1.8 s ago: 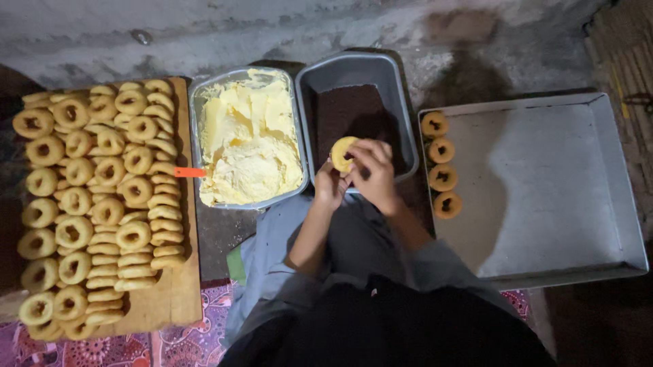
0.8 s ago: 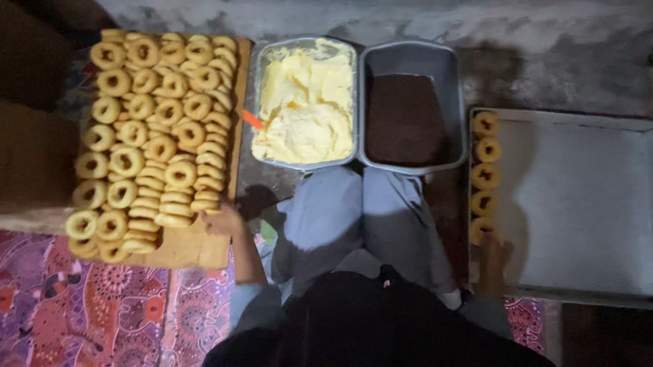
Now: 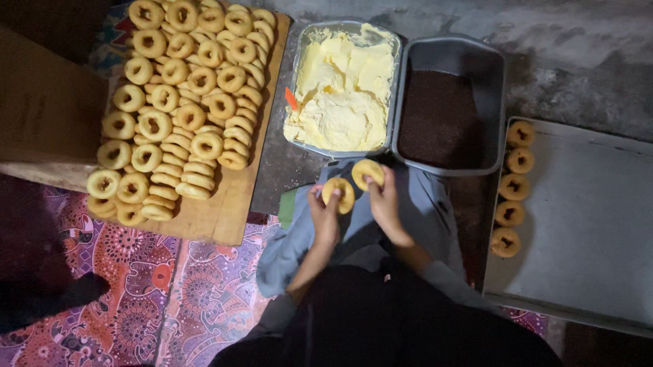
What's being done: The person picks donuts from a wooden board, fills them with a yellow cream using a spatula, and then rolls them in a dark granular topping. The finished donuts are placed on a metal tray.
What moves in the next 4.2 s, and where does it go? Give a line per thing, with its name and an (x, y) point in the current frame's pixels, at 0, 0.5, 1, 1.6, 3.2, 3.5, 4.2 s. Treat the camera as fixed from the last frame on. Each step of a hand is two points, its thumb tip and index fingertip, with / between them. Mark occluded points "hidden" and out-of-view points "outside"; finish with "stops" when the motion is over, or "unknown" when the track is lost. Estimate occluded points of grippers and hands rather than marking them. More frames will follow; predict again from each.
golden ring donut: (367, 174) (341, 127) (340, 129) (322, 167) (488, 146) (558, 239) (505, 268)
golden ring donut: (338, 195) (314, 182) (314, 172) (313, 178) (467, 148) hidden hidden
left hand: (334, 190)/(324, 185) (293, 178)/(311, 171) (294, 172)/(310, 164) (299, 174)/(317, 163) (443, 141)/(448, 143) (382, 164)/(387, 160) (256, 180)/(246, 178)
right hand: (362, 180)/(367, 166) (339, 142)/(332, 132) (331, 142)/(331, 135) (329, 182)/(327, 175) (494, 153)/(487, 144) (546, 240)/(555, 232) (510, 261)/(509, 256)

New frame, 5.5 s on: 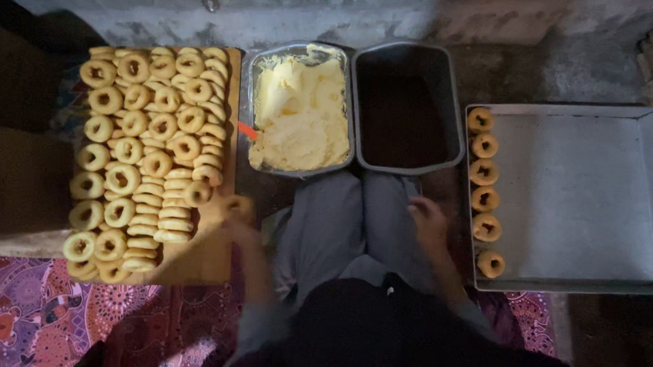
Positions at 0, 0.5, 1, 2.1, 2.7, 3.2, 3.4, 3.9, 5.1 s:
golden ring donut: (237, 209) (351, 204) (328, 210) (283, 186) (300, 172) (323, 184) (349, 187) (366, 177) (430, 137)
golden ring donut: hidden (312, 232) (316, 218) (284, 201) (296, 198) (314, 188) (336, 186) (337, 191) (396, 145)
left hand: (232, 202)/(224, 203) (296, 219)/(299, 220) (300, 206)/(318, 200) (271, 201)/(283, 191) (283, 203)/(293, 195) (313, 191)/(318, 183) (335, 198)/(333, 187) (321, 195)/(332, 188) (398, 147)/(392, 145)
right hand: (411, 207)/(413, 200) (354, 206)/(356, 194) (339, 206)/(339, 190) (289, 196)/(285, 190) (300, 193)/(295, 185) (335, 207)/(332, 196) (363, 180)/(356, 176) (367, 198)/(362, 181) (447, 136)/(438, 131)

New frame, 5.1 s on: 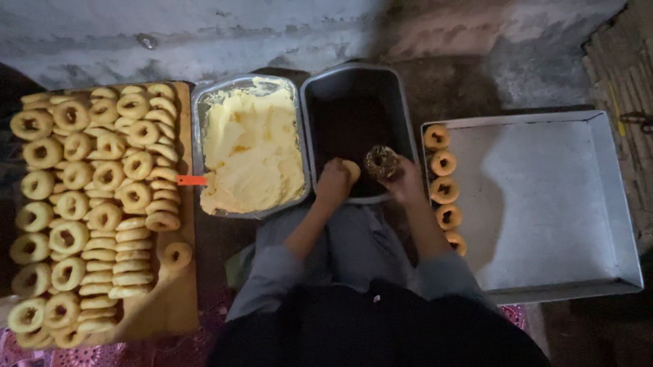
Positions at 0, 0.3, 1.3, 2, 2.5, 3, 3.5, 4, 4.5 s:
golden ring donut: (382, 162) (373, 159) (469, 142) (458, 138) stops
golden ring donut: (177, 255) (177, 255) (177, 255) (177, 255) (167, 250) (153, 230) (267, 240) (278, 245) (242, 195)
golden ring donut: hidden hidden hidden hidden hidden hidden (254, 245) (270, 251) (247, 248)
left hand: (351, 175)/(345, 173) (337, 167)/(347, 163) (293, 241)/(307, 234) (281, 242)/(295, 234) (158, 250)/(164, 243) (140, 225)/(145, 220) (255, 244)/(255, 227) (254, 240)/(281, 229) (218, 251)/(240, 234)
right hand: (398, 160)/(389, 156) (382, 171)/(382, 157) (473, 137)/(472, 136) (373, 166)/(378, 152) (355, 167)/(358, 160) (360, 169)/(363, 164) (282, 235)/(278, 219) (288, 245)/(281, 232) (245, 213)/(241, 204)

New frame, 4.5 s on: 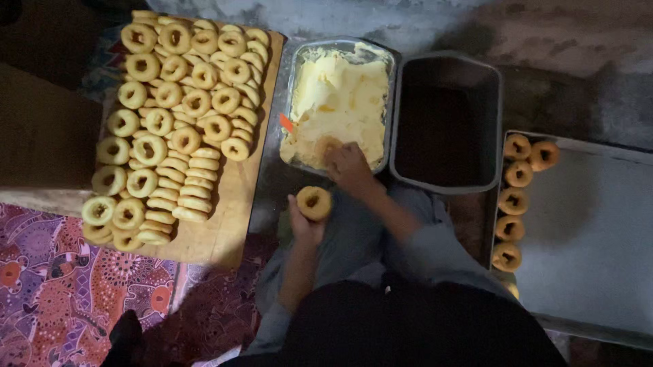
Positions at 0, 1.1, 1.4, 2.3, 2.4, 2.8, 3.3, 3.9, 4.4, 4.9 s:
metal tray: (582, 240) (582, 240) (582, 240) (582, 240) (582, 240) (582, 240) (582, 240) (582, 240) (601, 242) (583, 244)
golden ring donut: (328, 151) (337, 154) (332, 183) (462, 156) (462, 156) (437, 143) (563, 184) (552, 186) (525, 185) (525, 185)
golden ring donut: (313, 203) (315, 190) (313, 192) (423, 151) (421, 142) (425, 156) hidden hidden hidden hidden
left hand: (287, 198)/(310, 188) (296, 193)/(311, 181) (293, 188)/(310, 178) (425, 151)/(419, 145) (416, 145)/(414, 145) (420, 146)/(431, 143) (392, 179)/(398, 175) (364, 208)/(361, 206) (306, 206)/(304, 201) (250, 145)/(236, 143)
right hand: (328, 168)/(327, 158) (331, 167)/(332, 163) (339, 192)/(334, 185) (479, 160)/(475, 153) (472, 161)/(474, 152) (461, 149)/(472, 137) (564, 182)/(562, 182) (543, 185)/(572, 197) (501, 210)/(517, 205) (485, 221)/(492, 218)

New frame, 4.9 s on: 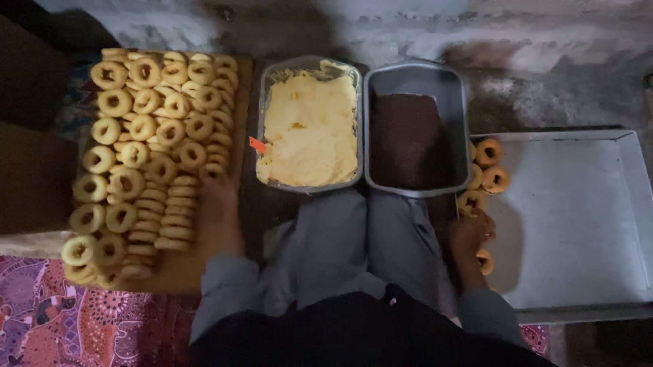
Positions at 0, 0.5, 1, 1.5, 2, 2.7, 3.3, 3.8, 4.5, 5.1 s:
golden ring donut: hidden hidden (227, 199) (327, 203) (309, 225) (290, 195) (311, 167) (295, 198) (361, 181) (427, 163)
golden ring donut: hidden hidden hidden (312, 211) (300, 231) (287, 212) (296, 208) (296, 208) (349, 196) (396, 154)
left hand: (226, 170)/(212, 169) (241, 158)/(217, 149) (223, 198)/(204, 209) (322, 213)/(313, 205) (284, 220)/(301, 213) (269, 206)/(289, 199) (278, 209)/(293, 200) (286, 209)/(295, 196) (340, 194)/(352, 187) (395, 159)/(390, 155)
right hand: (463, 214)/(469, 210) (481, 232)/(489, 231) (511, 263)/(532, 269) (447, 215)/(451, 213) (318, 244)/(311, 230) (299, 209)/(290, 200) (308, 182)/(302, 175) (299, 205)/(298, 190) (371, 195)/(367, 182) (439, 159)/(434, 152)

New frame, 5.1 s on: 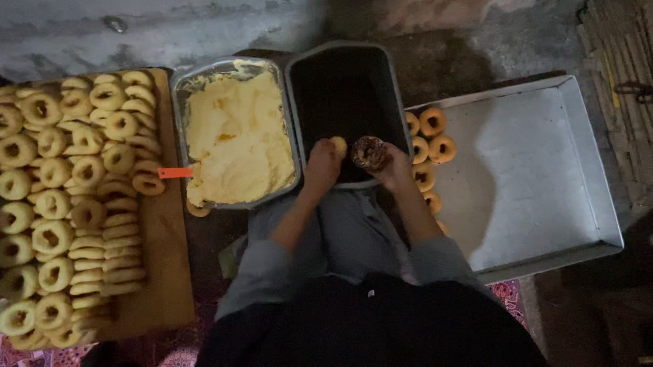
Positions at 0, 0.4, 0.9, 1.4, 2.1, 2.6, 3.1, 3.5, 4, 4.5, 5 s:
golden ring donut: (369, 153) (347, 145) (461, 174) (443, 178) (431, 185) stops
golden ring donut: (198, 207) (198, 207) (198, 207) (198, 207) (162, 181) (231, 227) (224, 247) (223, 231) (219, 225) (227, 223) (250, 216)
golden ring donut: hidden hidden hidden hidden (138, 182) (214, 242) (223, 249) (228, 184) (219, 199) (230, 187) (250, 202)
left hand: (338, 152)/(332, 148) (328, 152)/(340, 144) (292, 193)/(296, 184) (175, 237)/(179, 233) (151, 179)/(137, 180) (209, 248)/(211, 226) (224, 235)/(238, 222) (207, 227)/(226, 215) (204, 221)/(220, 206) (213, 222)/(226, 209) (236, 215)/(251, 203)
right hand: (382, 145)/(376, 138) (355, 154)/(360, 133) (462, 175)/(466, 171) (446, 174)/(469, 171) (438, 191)/(438, 189) (263, 223)/(256, 215) (238, 270)/(220, 252) (233, 200)/(225, 191) (226, 213)/(215, 204) (234, 203)/(223, 195) (262, 214)/(254, 202)

